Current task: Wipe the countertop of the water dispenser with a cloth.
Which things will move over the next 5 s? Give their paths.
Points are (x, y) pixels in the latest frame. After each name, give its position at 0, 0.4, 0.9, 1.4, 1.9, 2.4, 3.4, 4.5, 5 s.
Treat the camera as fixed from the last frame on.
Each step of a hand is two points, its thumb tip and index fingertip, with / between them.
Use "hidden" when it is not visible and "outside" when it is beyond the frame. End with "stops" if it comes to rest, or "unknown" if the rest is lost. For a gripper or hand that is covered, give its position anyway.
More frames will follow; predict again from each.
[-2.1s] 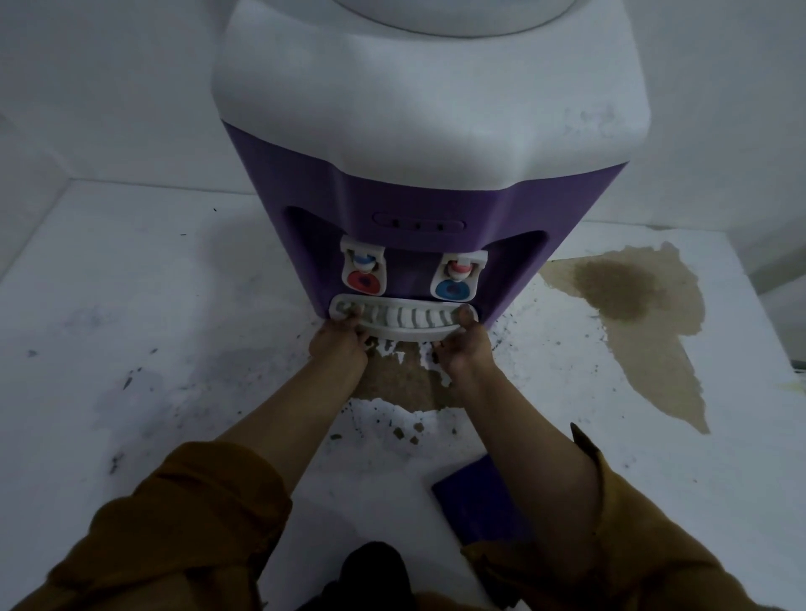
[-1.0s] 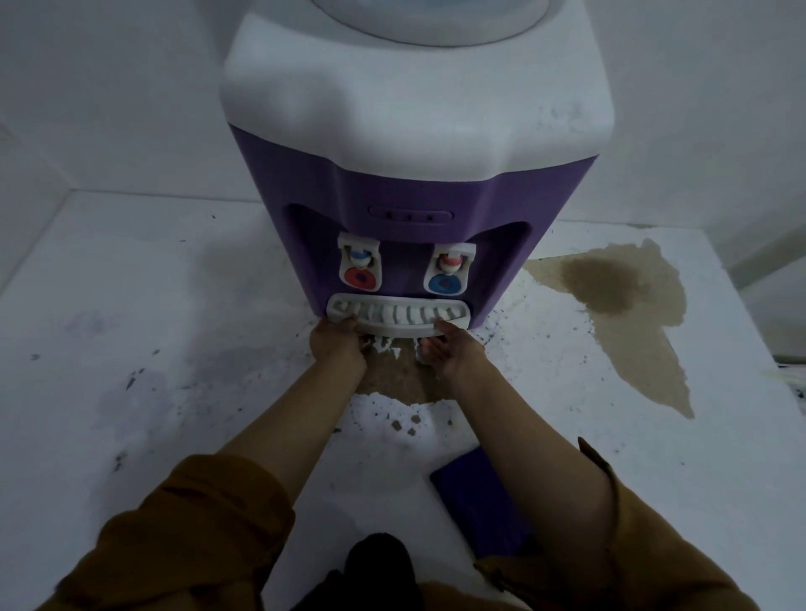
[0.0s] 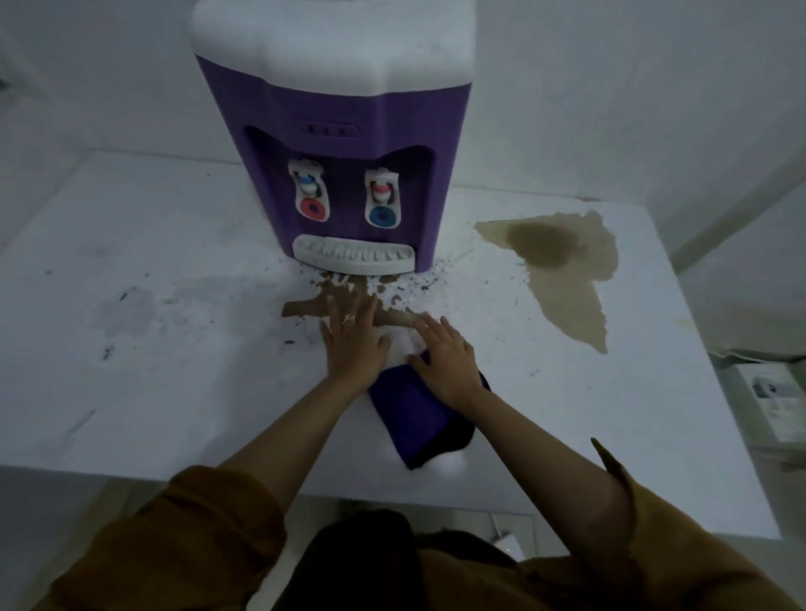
purple cloth with black trim: (422, 409) (432, 399) (433, 405) (420, 311) (421, 388) (403, 379) (333, 335) (327, 335) (285, 329)
left hand: (385, 330)/(369, 288) (419, 381)/(410, 356) (427, 375)/(416, 357) (388, 298)/(385, 284) (417, 404)/(413, 385) (400, 388)/(381, 353) (330, 352)/(308, 323) (322, 351)/(305, 319) (291, 344)/(266, 313)
right hand: (408, 352)/(416, 315) (449, 401)/(443, 370) (442, 360)/(437, 347) (481, 286)/(470, 279) (496, 382)/(489, 374) (416, 377)/(453, 354) (337, 322)/(352, 291) (350, 314)/(360, 290) (291, 308)/(294, 302)

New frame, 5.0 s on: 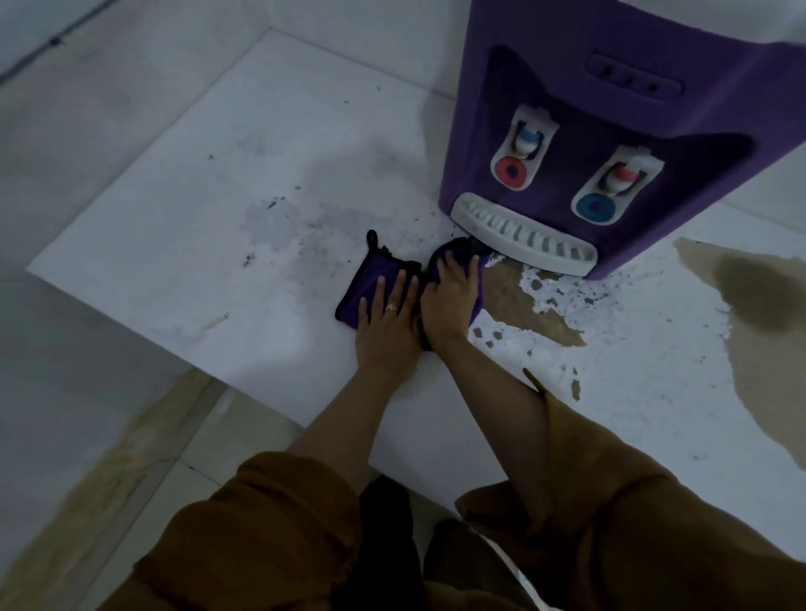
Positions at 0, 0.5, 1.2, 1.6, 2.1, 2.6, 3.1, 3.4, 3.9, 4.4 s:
purple cloth with black trim: (414, 292) (358, 270) (299, 324) (355, 390) (446, 417) (369, 353) (380, 354) (459, 394) (517, 472) (465, 561)
left hand: (423, 316)/(408, 273) (368, 297)/(353, 261) (307, 360)/(297, 316) (360, 427)/(351, 376) (447, 452)/(444, 405) (367, 385)/(362, 342) (382, 383)/(374, 339) (463, 425)/(454, 378) (518, 503)/(517, 457) (454, 587)/(452, 542)
right hand: (435, 277)/(436, 269) (375, 261)/(368, 239) (322, 320)/(297, 304) (383, 385)/(354, 364) (467, 418)/(451, 383) (375, 356)/(373, 318) (401, 362)/(394, 323) (482, 405)/(476, 364) (534, 486)/(538, 439) (498, 569)/(464, 530)

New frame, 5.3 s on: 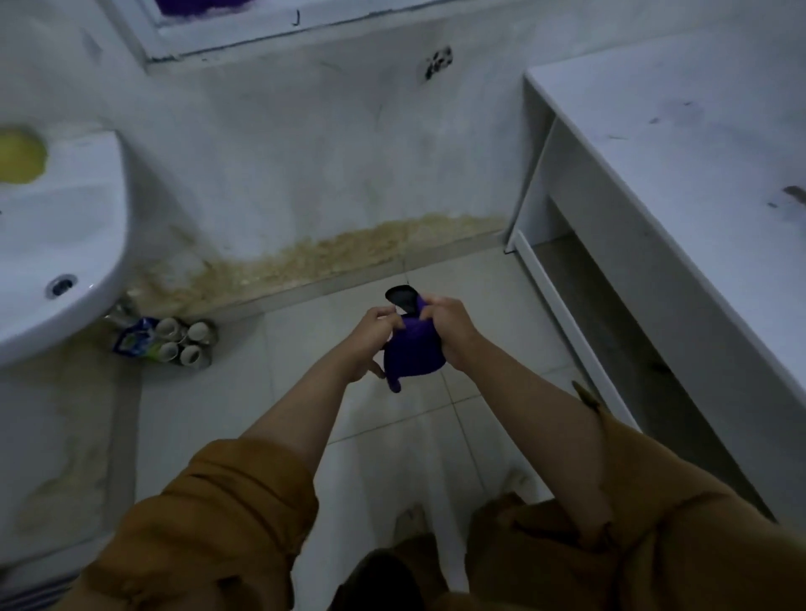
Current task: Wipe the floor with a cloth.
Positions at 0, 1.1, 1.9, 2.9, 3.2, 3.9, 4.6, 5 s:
purple cloth with black trim: (412, 343) (411, 376) (411, 371) (415, 376) (420, 374) (416, 379) (411, 372) (412, 358)
left hand: (402, 326)/(407, 314) (405, 362)/(402, 356) (399, 365)/(393, 358) (411, 365)/(402, 351) (400, 367)/(396, 371) (396, 351)/(399, 351) (383, 349)/(389, 346) (392, 340)/(398, 331)
right hand: (423, 325)/(407, 303) (401, 373)/(401, 356) (407, 356)/(406, 357) (412, 354)/(411, 355) (420, 346)/(420, 350) (415, 355)/(413, 356) (421, 354)/(417, 349) (427, 332)/(422, 335)

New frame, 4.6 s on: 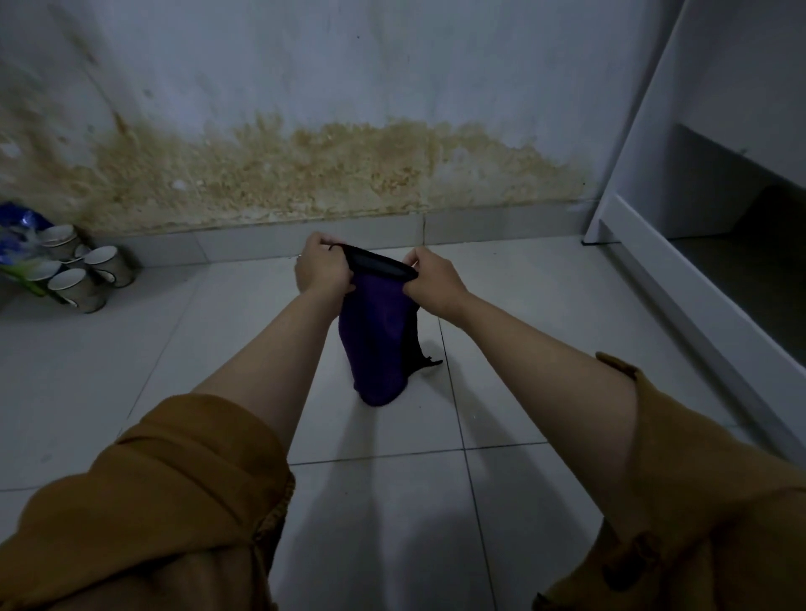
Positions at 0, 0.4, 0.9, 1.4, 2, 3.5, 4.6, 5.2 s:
purple cloth with black trim: (380, 324) (389, 295) (402, 404) (406, 409) (400, 411) (443, 294) (489, 390) (489, 378)
left hand: (329, 252)/(340, 245) (350, 233)/(368, 225) (380, 403)/(361, 421) (378, 446)/(381, 425) (386, 395)/(382, 407) (440, 313)/(437, 286) (488, 404)/(483, 381) (485, 382)/(477, 356)
right hand: (409, 288)/(402, 275) (430, 244)/(417, 245) (430, 418)/(424, 415) (415, 437)/(412, 422) (418, 396)/(412, 403) (443, 308)/(451, 289) (497, 416)/(497, 381) (496, 383)/(498, 357)

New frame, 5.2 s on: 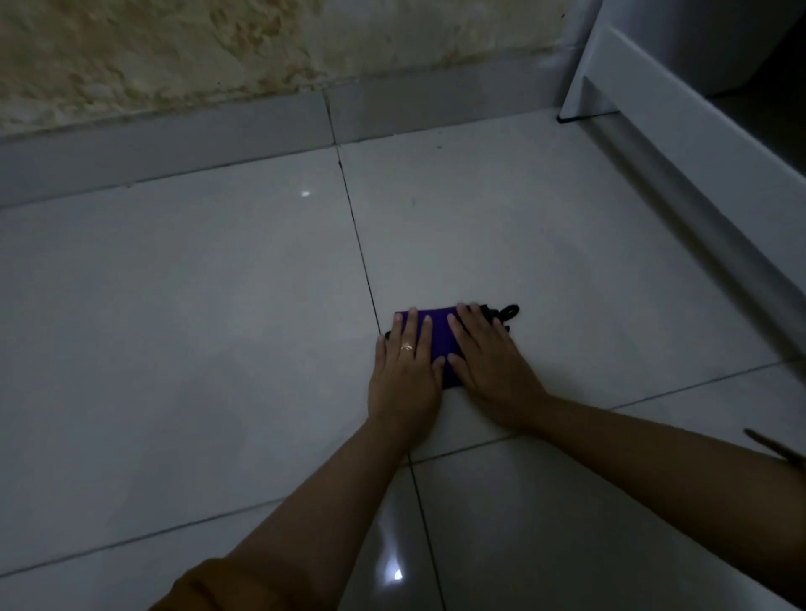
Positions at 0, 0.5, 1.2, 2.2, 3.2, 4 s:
purple cloth with black trim: (442, 343) (440, 206) (465, 209) (633, 398) (557, 243) (339, 301)
left hand: (437, 351)/(422, 310) (439, 213)/(425, 188) (466, 216)/(452, 189) (641, 417)/(618, 364) (558, 252)/(547, 220) (339, 314)/(325, 280)
right hand: (452, 350)/(453, 309) (447, 210)/(445, 182) (471, 214)/(473, 184) (643, 415)/(644, 361) (562, 249)/(566, 215) (348, 307)/(346, 267)

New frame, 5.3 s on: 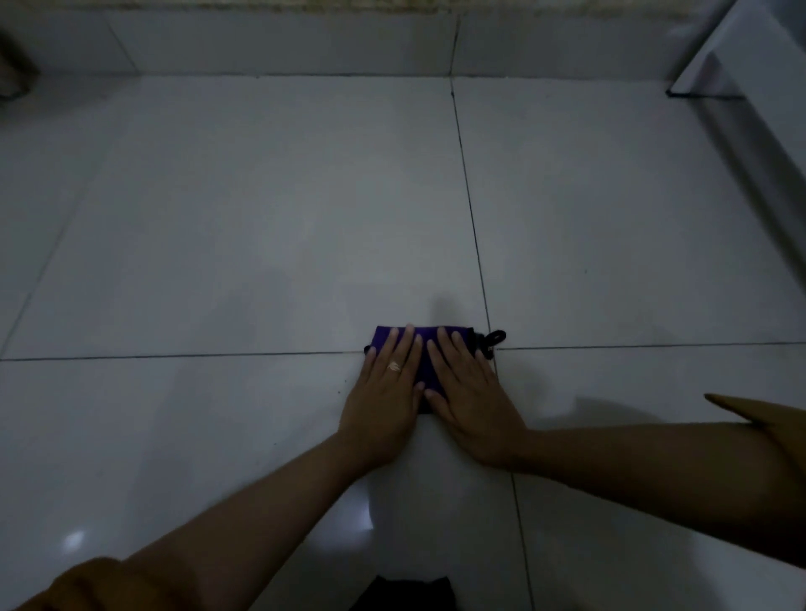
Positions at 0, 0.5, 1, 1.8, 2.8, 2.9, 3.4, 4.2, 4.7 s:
purple cloth with black trim: (424, 363) (419, 214) (413, 141) (386, 183) (312, 324) (311, 303) (312, 182) (309, 148) (304, 222)
left hand: (419, 375)/(415, 328) (418, 221)/(412, 187) (411, 147)/(406, 119) (385, 191)/(381, 162) (308, 344)/(303, 298) (307, 320)/(303, 277) (308, 191)/(303, 160) (306, 157)/(302, 131) (298, 232)/(297, 200)
right hand: (426, 385)/(434, 336) (422, 223)/(424, 192) (412, 147)/(416, 121) (386, 192)/(393, 162) (307, 348)/(316, 298) (306, 323)/(315, 277) (310, 192)/(316, 161) (307, 157)/(316, 131) (300, 236)/(311, 201)

